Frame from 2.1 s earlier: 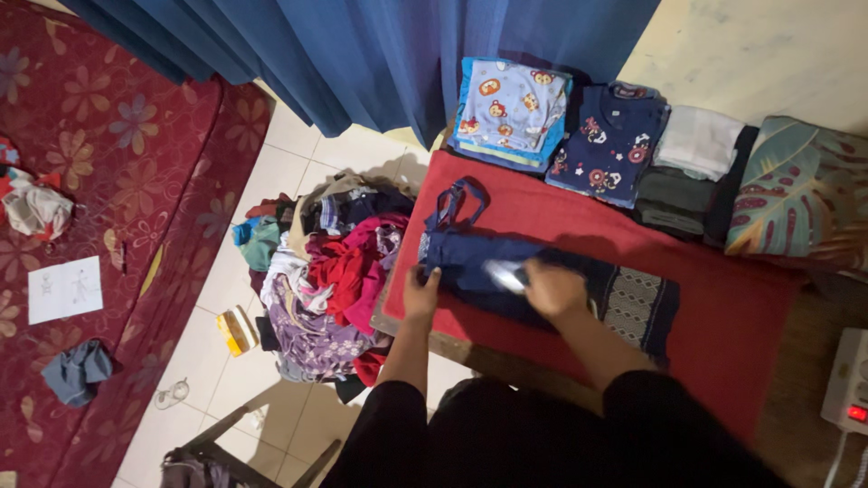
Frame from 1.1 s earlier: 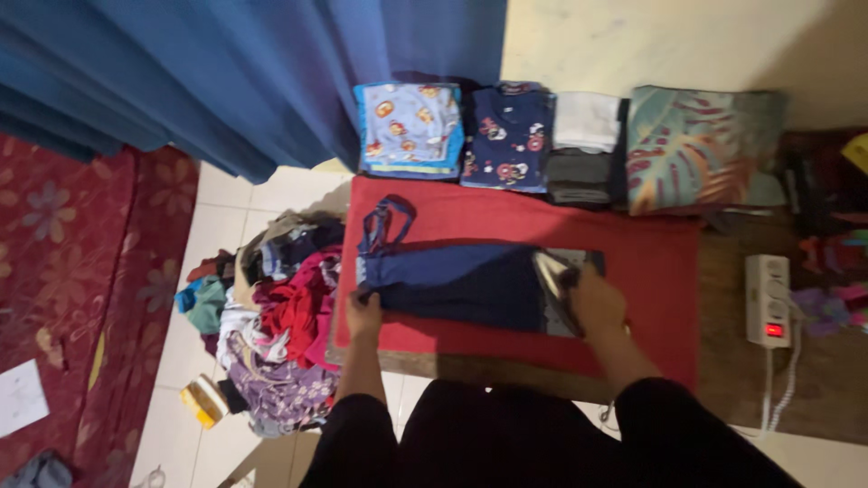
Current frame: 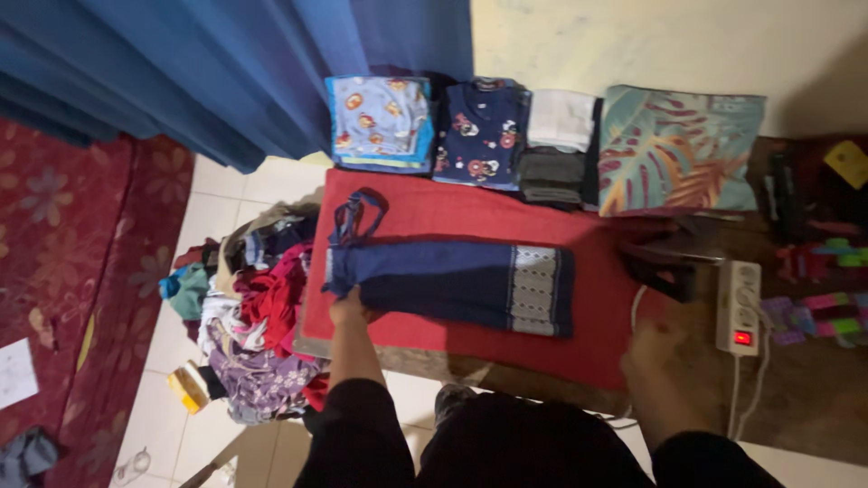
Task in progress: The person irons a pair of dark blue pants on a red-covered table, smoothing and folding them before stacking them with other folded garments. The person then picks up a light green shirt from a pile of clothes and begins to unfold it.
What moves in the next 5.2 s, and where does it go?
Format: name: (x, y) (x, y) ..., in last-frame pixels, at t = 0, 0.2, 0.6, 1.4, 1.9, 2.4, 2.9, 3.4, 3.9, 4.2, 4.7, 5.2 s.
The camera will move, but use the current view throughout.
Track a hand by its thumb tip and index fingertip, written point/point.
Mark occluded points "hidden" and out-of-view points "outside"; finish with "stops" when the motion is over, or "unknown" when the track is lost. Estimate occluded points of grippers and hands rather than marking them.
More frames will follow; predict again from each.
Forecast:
dark blue pants with patterned trim: (448, 282) (455, 281) (455, 280) (507, 277) (511, 282) (516, 277) (512, 279) (513, 278) (522, 282) (515, 282) (511, 293) (517, 316)
left hand: (356, 272)/(357, 278) (359, 275)/(359, 284) (369, 281)/(361, 260) (520, 345)/(520, 302) (451, 289)/(435, 276) (457, 272)/(440, 269) (442, 223)/(435, 207) (454, 227)/(458, 207) (488, 266)/(489, 263) (465, 287)/(444, 266) (479, 298)/(480, 293) (488, 346)/(488, 328)
right hand: (631, 298)/(655, 290) (528, 316)/(527, 301) (459, 307)/(443, 298) (573, 278)/(545, 276) (553, 288)/(576, 268) (539, 296)/(540, 289) (536, 306)/(532, 288) (536, 307)/(533, 288) (536, 312)/(533, 293) (537, 308)/(533, 290) (570, 289)/(596, 287) (601, 319)/(541, 334)

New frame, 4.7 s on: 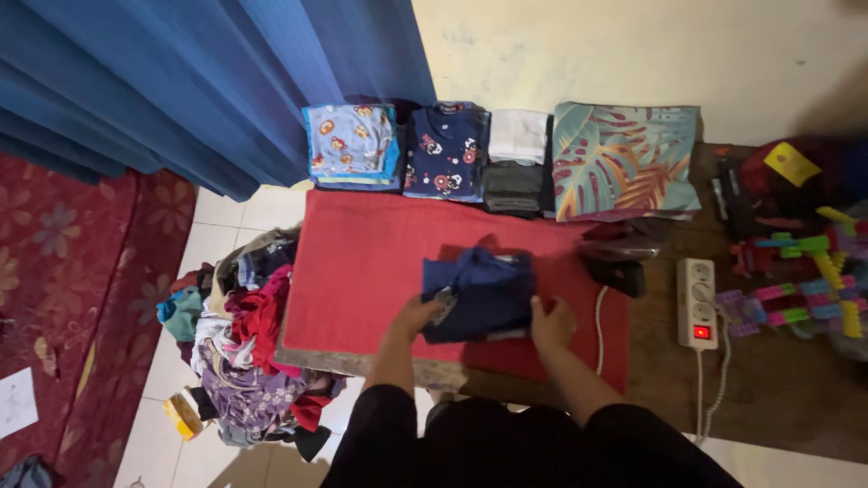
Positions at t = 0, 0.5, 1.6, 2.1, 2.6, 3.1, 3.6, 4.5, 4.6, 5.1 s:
dark blue pants with patterned trim: (479, 294) (484, 316) (346, 147) (361, 145) (336, 124) (345, 127) (347, 134) (355, 140) stops
left hand: (449, 300)/(451, 296) (454, 344)/(455, 327) (294, 161)/(294, 137) (313, 165)/(305, 141) (336, 131)/(326, 98) (346, 138)/(335, 102) (347, 139)/(336, 106) (359, 322)/(343, 291) (361, 330)/(342, 300) (351, 381)/(330, 361)
right hand: (533, 288)/(559, 285) (565, 316)/(512, 335) (388, 145)/(398, 118) (396, 143)/(407, 120) (339, 133)/(337, 101) (345, 135)/(347, 103) (346, 137)/(347, 107) (448, 314)/(433, 279) (457, 322)/(440, 284) (447, 316)/(448, 281)

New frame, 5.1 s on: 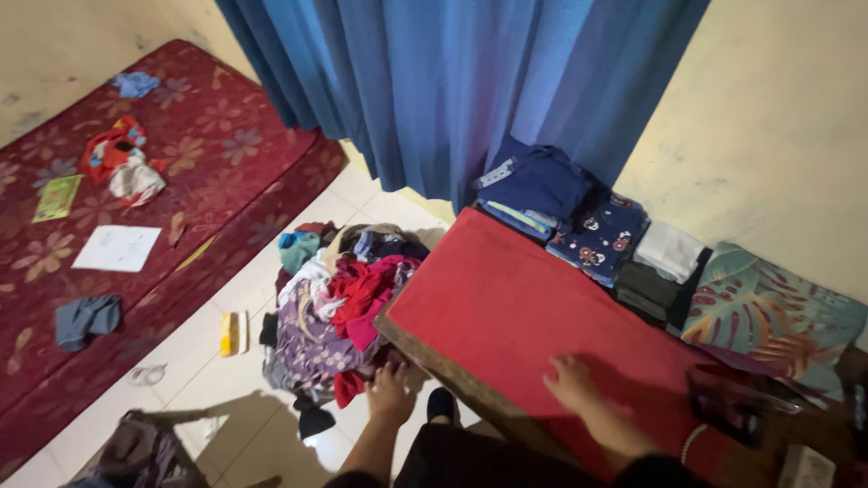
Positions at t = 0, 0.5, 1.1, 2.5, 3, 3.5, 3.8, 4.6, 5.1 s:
dark blue pants with patterned trim: (534, 183) (526, 188) (516, 164) (646, 332) (551, 348) (560, 349) (567, 349) (599, 358) (601, 361)
left hand: (415, 387)/(403, 360) (417, 326)/(412, 299) (509, 223)/(504, 177) (551, 269)/(588, 260) (443, 306)/(446, 314) (473, 315)/(471, 305) (472, 313)/(466, 297) (542, 334)/(531, 297) (524, 341)/(515, 327)
right hand: (534, 372)/(547, 340) (558, 206)/(572, 206) (546, 187)/(556, 186) outside/(686, 427) (665, 413)/(661, 421) (554, 353)/(555, 337) (526, 326)/(533, 305) (553, 352)/(518, 359) (577, 372)/(591, 365)

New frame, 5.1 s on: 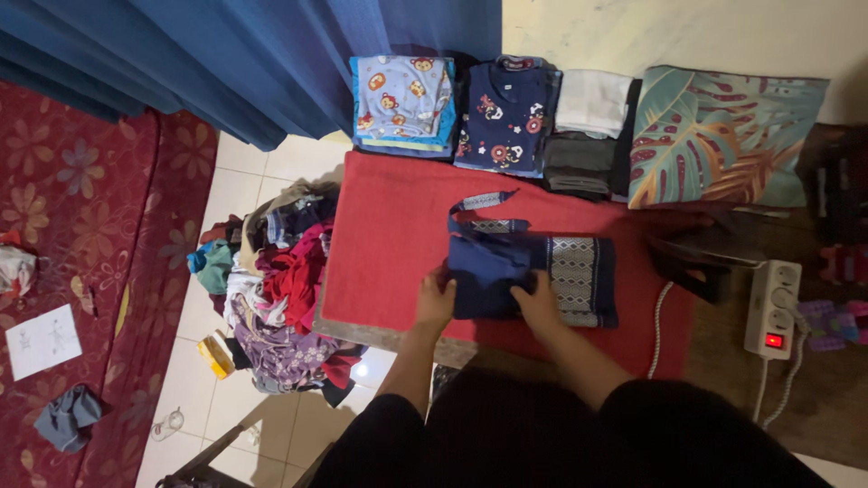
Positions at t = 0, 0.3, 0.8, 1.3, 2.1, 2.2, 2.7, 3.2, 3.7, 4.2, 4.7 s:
dark blue pants with patterned trim: (529, 275) (533, 273) (513, 272) (505, 268) (498, 267) (502, 264) (508, 262) (507, 259) (511, 261) (506, 263) (502, 263)
clothes iron: (703, 263) (703, 263) (703, 263) (693, 249) (536, 260) (568, 265) (666, 274) (666, 271) (668, 276) (657, 288) (666, 285)
left hand: (454, 278)/(441, 265) (469, 276)/(454, 260) (440, 267)/(418, 244) (479, 275)/(481, 247) (469, 289)/(460, 256) (468, 287)/(459, 254) (470, 285)/(461, 250) (469, 281)/(460, 247) (468, 282)/(459, 247) (453, 276)/(428, 243) (436, 258)/(413, 246)
right hand: (512, 288)/(527, 272) (507, 281)/(515, 257) (529, 290)/(530, 269) (699, 259)/(728, 252) (536, 251)/(557, 250) (565, 263)/(585, 266) (665, 260)/(711, 239) (674, 282)/(702, 254) (669, 282)/(702, 260) (659, 294)/(685, 272) (673, 293)/(690, 275)

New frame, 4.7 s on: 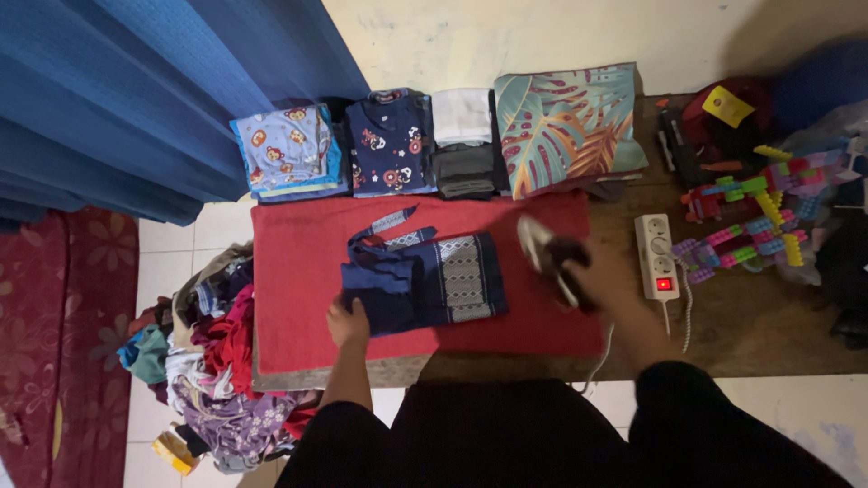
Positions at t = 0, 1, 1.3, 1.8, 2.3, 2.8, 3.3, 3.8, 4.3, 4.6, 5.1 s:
dark blue pants with patterned trim: (423, 283) (411, 295) (410, 301) (419, 304) (418, 303) (417, 309) (416, 308) (422, 303) (428, 301) (449, 289) (459, 293)
clothes iron: (556, 262) (563, 245) stops
left hand: (359, 294)/(336, 289) (357, 315)/(352, 297) (348, 323)/(327, 304) (404, 339)/(385, 303) (401, 337)/(384, 301) (424, 356)/(424, 325) (426, 351)/(428, 321) (353, 322)/(332, 315) (374, 322)/(359, 298) (436, 301)/(411, 272) (433, 302)/(414, 292)
right hand: (566, 268)/(577, 249) (421, 302)/(417, 292) (367, 269)/(364, 251) (423, 260)/(411, 253) (463, 334)/(454, 319) (438, 352)/(431, 347) (435, 275)/(430, 261) (436, 314)/(426, 291) (414, 308)/(415, 293) (429, 295)/(433, 283) (480, 287)/(479, 274)

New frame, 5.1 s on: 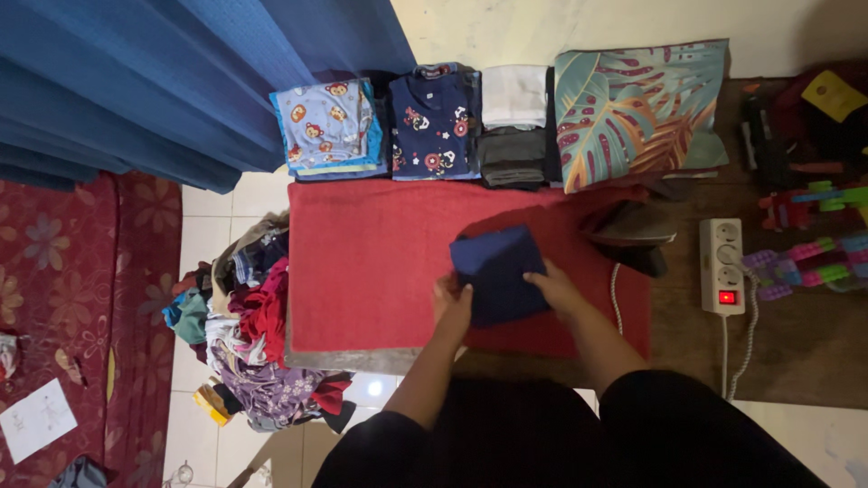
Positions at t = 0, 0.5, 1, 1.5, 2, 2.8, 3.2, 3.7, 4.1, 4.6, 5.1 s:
dark blue pants with patterned trim: (499, 275) (497, 272) (469, 250) (457, 284) (452, 277) (455, 278) (454, 280) (450, 290) (458, 287) stops
clothes iron: (632, 240) (632, 240) (632, 240) (632, 240) (632, 240) (631, 239) (548, 264) (472, 289) (493, 277) (436, 297) (441, 293)
left hand: (472, 283)/(452, 271) (481, 273)/(469, 269) (451, 283)/(449, 260) (422, 304)/(395, 306) (454, 279)/(440, 252) (451, 308)/(431, 278) (435, 351)/(416, 321) (431, 319)/(418, 314) (429, 321)/(419, 321) (428, 329)/(421, 328) (427, 330)/(422, 330)
right hand: (524, 272)/(523, 257) (497, 293)/(503, 258) (530, 303)/(534, 282) (490, 300)/(499, 275) (456, 277)/(453, 254) (624, 259)/(658, 242) (551, 260)/(569, 247) (466, 261)/(487, 256) (495, 247)/(519, 243) (433, 280)/(451, 268) (438, 274)/(460, 267)

